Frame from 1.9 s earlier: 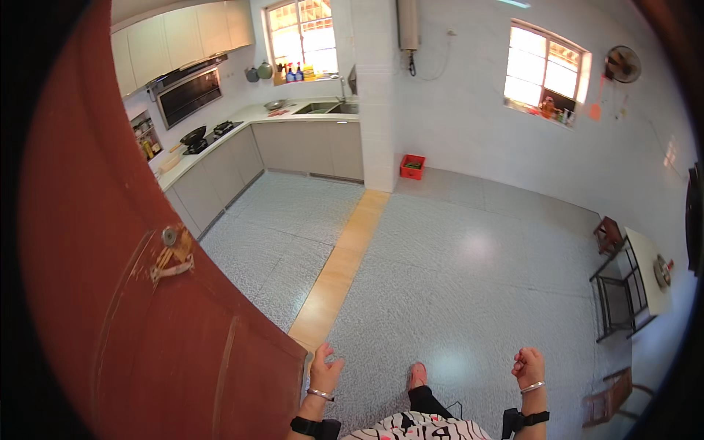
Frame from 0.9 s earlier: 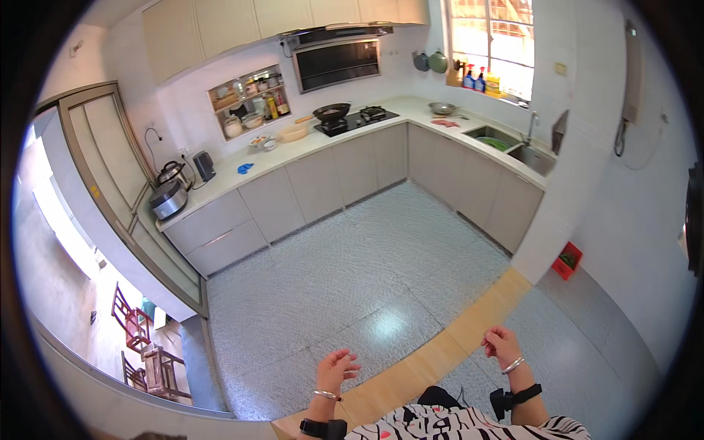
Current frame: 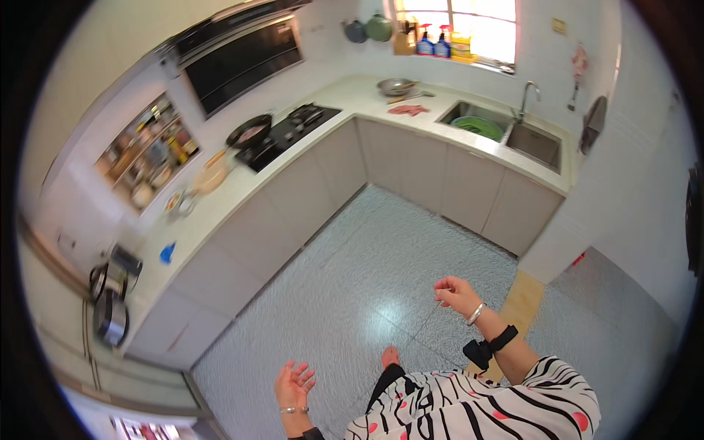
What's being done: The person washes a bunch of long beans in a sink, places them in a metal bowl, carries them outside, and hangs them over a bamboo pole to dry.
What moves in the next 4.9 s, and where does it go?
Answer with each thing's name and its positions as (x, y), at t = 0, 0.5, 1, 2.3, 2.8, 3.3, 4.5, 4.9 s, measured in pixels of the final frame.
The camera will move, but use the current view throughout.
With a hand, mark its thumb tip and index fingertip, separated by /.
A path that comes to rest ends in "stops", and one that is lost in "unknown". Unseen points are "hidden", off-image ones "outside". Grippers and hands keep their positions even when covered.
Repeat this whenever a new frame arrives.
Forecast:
bunch of green long beans: (479, 128) (479, 128) (479, 128) (479, 133) (475, 144) (475, 147) (473, 152) (474, 143)
left hand: (286, 367)/(293, 363) (343, 220)/(344, 221) (408, 133)/(406, 135) (478, 133)/(473, 142) (486, 142)/(476, 154) (473, 150)/(471, 153) (475, 150)/(471, 156) (478, 143)/(480, 153)
right hand: (439, 293)/(436, 289) (475, 228)/(476, 227) (497, 172)/(496, 175) (491, 137)/(498, 144) (489, 151)/(496, 160) (488, 149)/(492, 157) (483, 154)/(486, 166) (482, 144)/(479, 149)

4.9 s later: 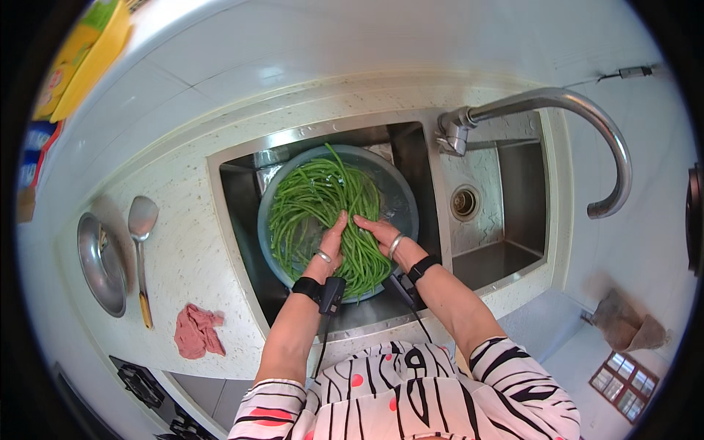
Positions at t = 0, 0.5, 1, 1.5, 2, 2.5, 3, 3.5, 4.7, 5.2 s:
bunch of green long beans: (332, 218) (363, 272) (370, 336) (379, 322) (420, 321) (440, 329) (436, 332) (431, 349) (391, 386) (375, 379)
single green bean piece: hidden hidden hidden hidden (324, 283) (350, 238) (356, 227) (388, 362) hidden hidden
left hand: (343, 213)/(355, 216) (417, 272)/(411, 252) (434, 336)/(431, 300) (466, 325)/(449, 287) (503, 330)/(458, 287) (351, 204)/(348, 218) (354, 231)/(362, 223) (386, 352)/(394, 343) (328, 311)/(332, 293) (297, 310)/(292, 291)
right hand: (357, 219)/(351, 218) (420, 256)/(411, 233) (482, 308)/(465, 249) (499, 320)/(449, 260) (523, 316)/(471, 242) (517, 311)/(459, 295) (509, 285)/(447, 269) (504, 276)/(437, 263) (480, 327)/(425, 314) (501, 336)/(439, 330)

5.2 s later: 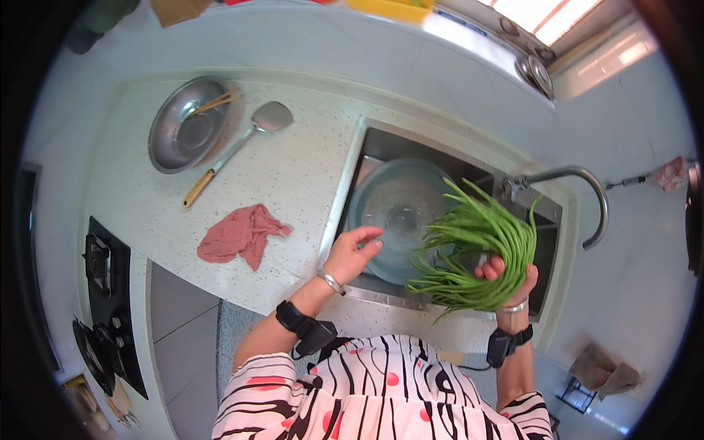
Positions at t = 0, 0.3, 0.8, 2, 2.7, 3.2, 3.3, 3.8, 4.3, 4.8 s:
bunch of green long beans: (486, 247) (489, 252) (507, 258) (509, 305) (504, 284) (503, 262) (509, 260) (545, 272) (560, 279) (557, 289)
left hand: (380, 246)/(380, 233) (346, 249)/(347, 236) (233, 232)/(223, 221) (317, 252)/(305, 230) (329, 270)/(322, 248) (335, 255)/(344, 250) (348, 250)/(363, 252) unknown
right hand: (539, 268)/(504, 259) (542, 268)/(508, 256) (571, 275)/(535, 248) (555, 310)/(525, 287) (549, 277)/(521, 258) (550, 250)/(518, 233) (565, 255)/(533, 236) (623, 281)/(584, 262) (652, 307)/(610, 294) (644, 327)/(615, 307)

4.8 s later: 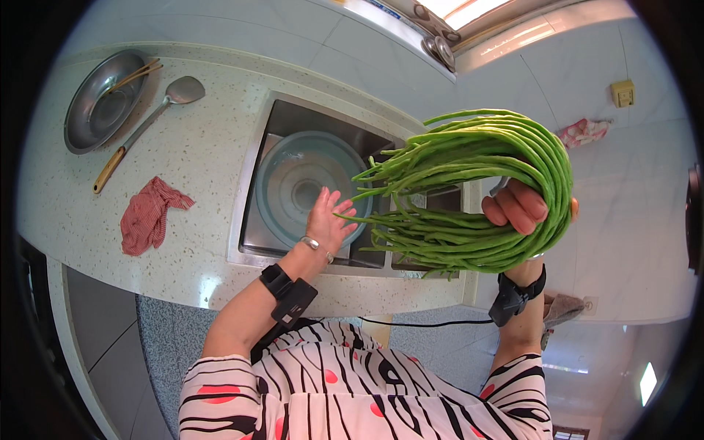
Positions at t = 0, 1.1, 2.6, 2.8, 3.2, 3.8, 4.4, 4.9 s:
bunch of green long beans: (484, 189) (411, 186) (413, 208) (398, 196) (373, 185) (386, 204) (374, 206) (370, 211)
stainless steel bowl: (106, 101) (106, 101) (106, 101) (106, 101) (106, 101) (106, 101) (113, 103) (136, 76)
pair of wooden chopsticks: (133, 76) (133, 76) (133, 76) (133, 76) (133, 78) (220, 97) (204, 110) (204, 110)
left hand: (323, 188)/(338, 194) (297, 195)/(311, 215) (149, 106)/(163, 111) (149, 83)/(166, 90) (151, 73)/(161, 65) (195, 141)/(191, 145) (90, 143)/(83, 152) (110, 142)/(114, 129)
right hand: (579, 203)/(543, 189) (446, 175)/(419, 159) (460, 200)/(431, 182) (454, 194)/(428, 177) (446, 181)/(416, 170) (445, 210)/(416, 194) (432, 204)/(404, 191) (437, 213)/(406, 188)

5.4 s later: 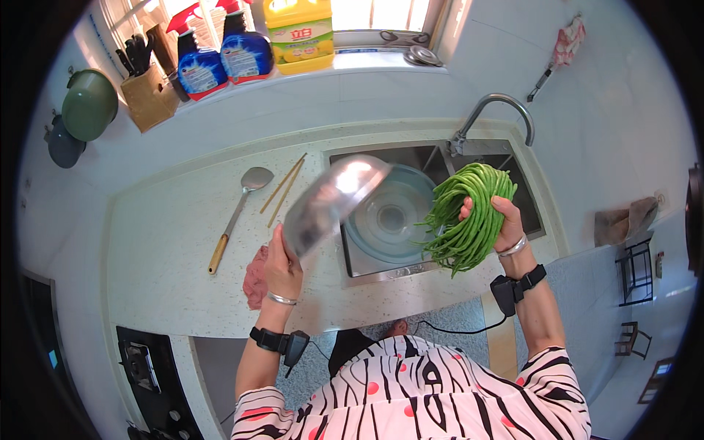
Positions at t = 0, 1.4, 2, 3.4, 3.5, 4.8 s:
bunch of green long beans: (468, 214) (465, 201) (453, 207) (557, 267) (560, 271) (623, 392)
stainless steel bowl: (332, 206) (266, 271) (229, 308) (484, 274) (490, 279) (589, 385)
left hand: (289, 253)/(278, 227) (253, 316)/(253, 311) (245, 347)/(245, 345) (469, 247)/(469, 253) (477, 250)/(476, 256) (593, 367)/(588, 371)
right hand: (496, 197)/(472, 188) (514, 182)/(479, 168) (505, 188)/(469, 176) (561, 253)/(552, 244) (566, 258)/(558, 249) (624, 396)/(624, 390)

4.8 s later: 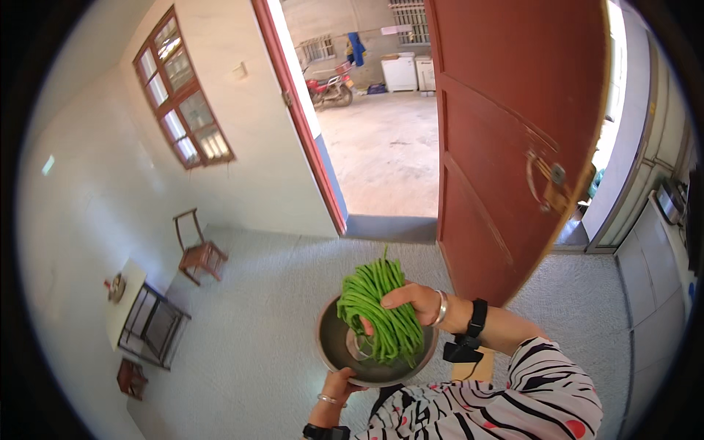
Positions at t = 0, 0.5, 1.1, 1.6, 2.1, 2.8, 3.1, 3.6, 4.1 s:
bunch of green long beans: (380, 310) (380, 184) (378, 125) (382, 102) (389, 102) (385, 110) (376, 108) (357, 108) (332, 110)
stainless steel bowl: (372, 339) (382, 241) (379, 178) (383, 150) (361, 148) (325, 140) (318, 140) (305, 133) (286, 136)
left hand: (354, 373)/(357, 363) (359, 253)/(364, 253) (364, 186)/(367, 188) (372, 158)/(373, 160) (358, 154)/(359, 157) (328, 148)/(329, 148) (321, 145)/(322, 147) (307, 137)/(308, 139) (289, 138)/(289, 140)
right hand: (388, 301)/(365, 309) (385, 177)/(372, 182) (382, 122)/(373, 125) (389, 96)/(383, 102) (396, 93)/(392, 97) (391, 100)/(387, 102) (381, 97)/(378, 99) (362, 100)/(359, 102) (336, 101)/(333, 104)

